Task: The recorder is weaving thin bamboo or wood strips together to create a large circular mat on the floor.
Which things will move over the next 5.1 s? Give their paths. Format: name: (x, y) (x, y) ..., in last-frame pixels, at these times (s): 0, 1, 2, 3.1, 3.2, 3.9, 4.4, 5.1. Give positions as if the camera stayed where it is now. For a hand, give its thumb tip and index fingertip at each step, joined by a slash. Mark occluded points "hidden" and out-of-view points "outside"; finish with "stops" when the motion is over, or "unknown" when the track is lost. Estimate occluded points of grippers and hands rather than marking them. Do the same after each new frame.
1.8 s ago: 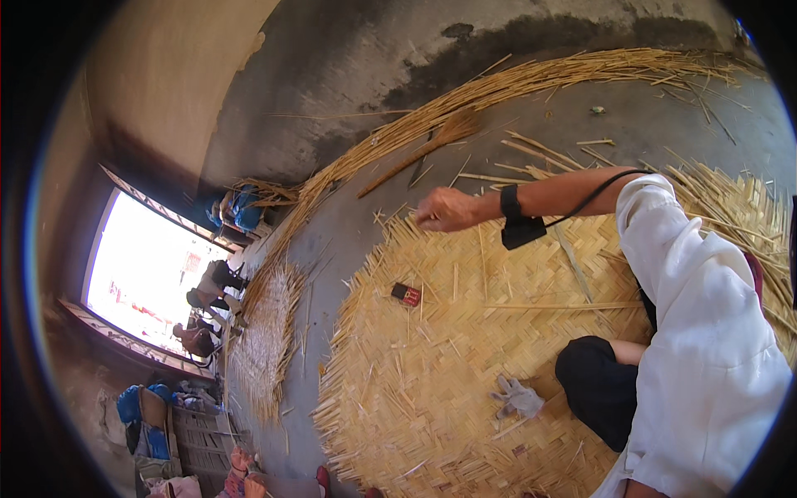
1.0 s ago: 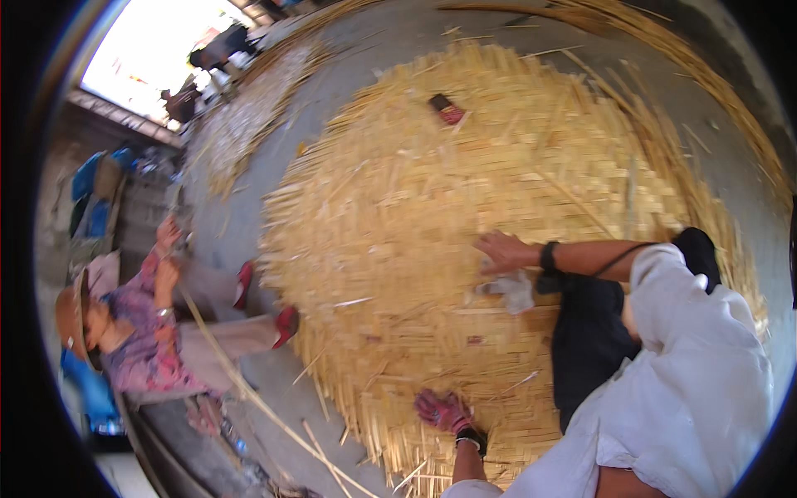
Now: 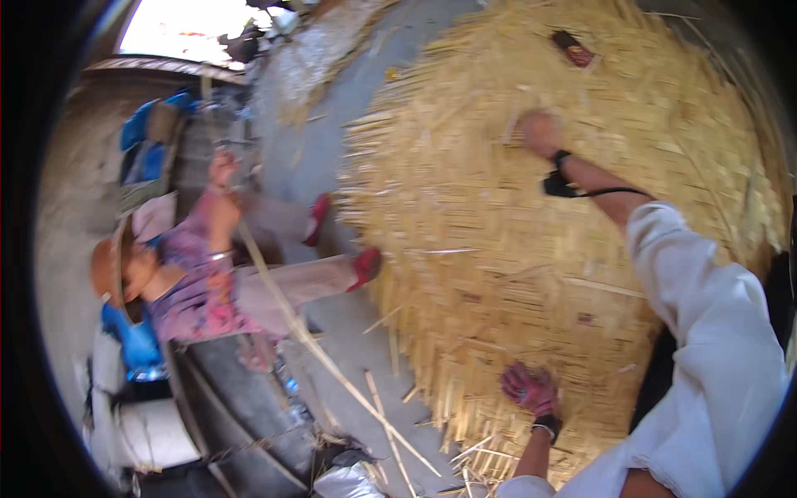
grey work glove: (528, 127) (460, 410) (782, 215) hidden hidden hidden (794, 260) (794, 261)
bunch of short bamboo scraps: hidden (562, 307) (562, 307) (562, 307) (562, 307) (562, 307) (567, 273) (608, 357)
left hand: (543, 368)/(515, 363) (544, 366)/(515, 364) (530, 362)/(508, 356) (529, 413)/(495, 409) (537, 392)/(508, 381) (520, 290)/(475, 296) (570, 276)/(518, 263) (580, 359)/(584, 350)
right hand: (528, 122)/(535, 121) (456, 394)/(450, 393) (779, 209)/(778, 192) unknown

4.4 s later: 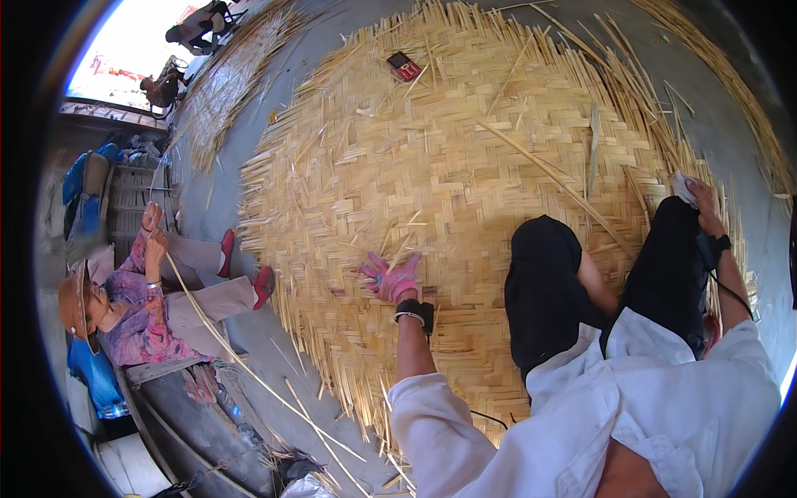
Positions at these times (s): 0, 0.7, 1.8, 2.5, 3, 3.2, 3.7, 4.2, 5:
bunch of short bamboo scraps: (398, 254) (464, 322) (408, 385) (408, 391) (470, 397) (398, 379) (414, 324) (382, 381) (391, 475)
left hand: (417, 259)/(370, 256) (447, 330)/(448, 321) (400, 388)/(394, 385) (430, 390)/(393, 387) (471, 409)/(459, 398) (412, 383)/(400, 383) (422, 330)/(413, 330) (390, 396)/(385, 398) (405, 450)/(403, 451)
right hand: (689, 182)/(685, 180) (690, 184)/(684, 182) (709, 205)/(706, 173) (705, 206)/(698, 171) (704, 197)/(702, 175) (700, 177)/(695, 176) (705, 214)/(701, 181) (706, 217)/(704, 185) (709, 210)/(705, 178)

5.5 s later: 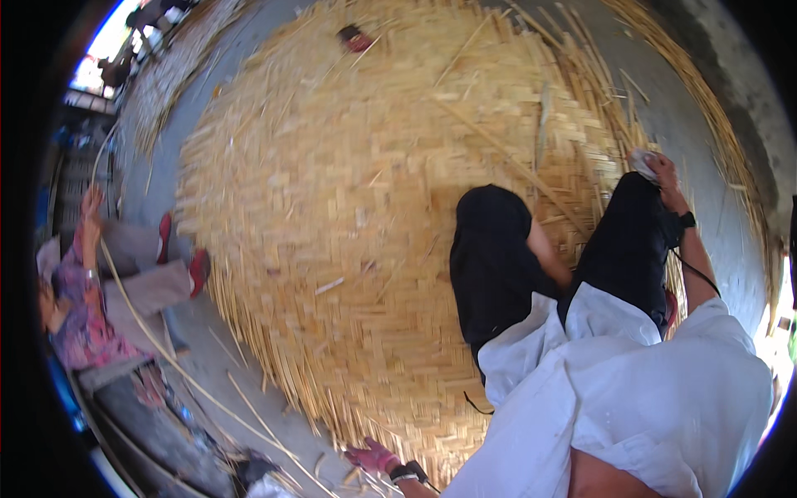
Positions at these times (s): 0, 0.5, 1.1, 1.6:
grey work glove: (645, 163) (404, 220) (352, 143) (330, 147)
left hand: (366, 435)/(348, 440) (364, 334)/(337, 336) (372, 329)/(345, 334) (378, 332)/(347, 336)
right hand: (644, 159)/(643, 156) (415, 218)/(406, 206) (340, 171)/(340, 163) (326, 190)/(319, 165)

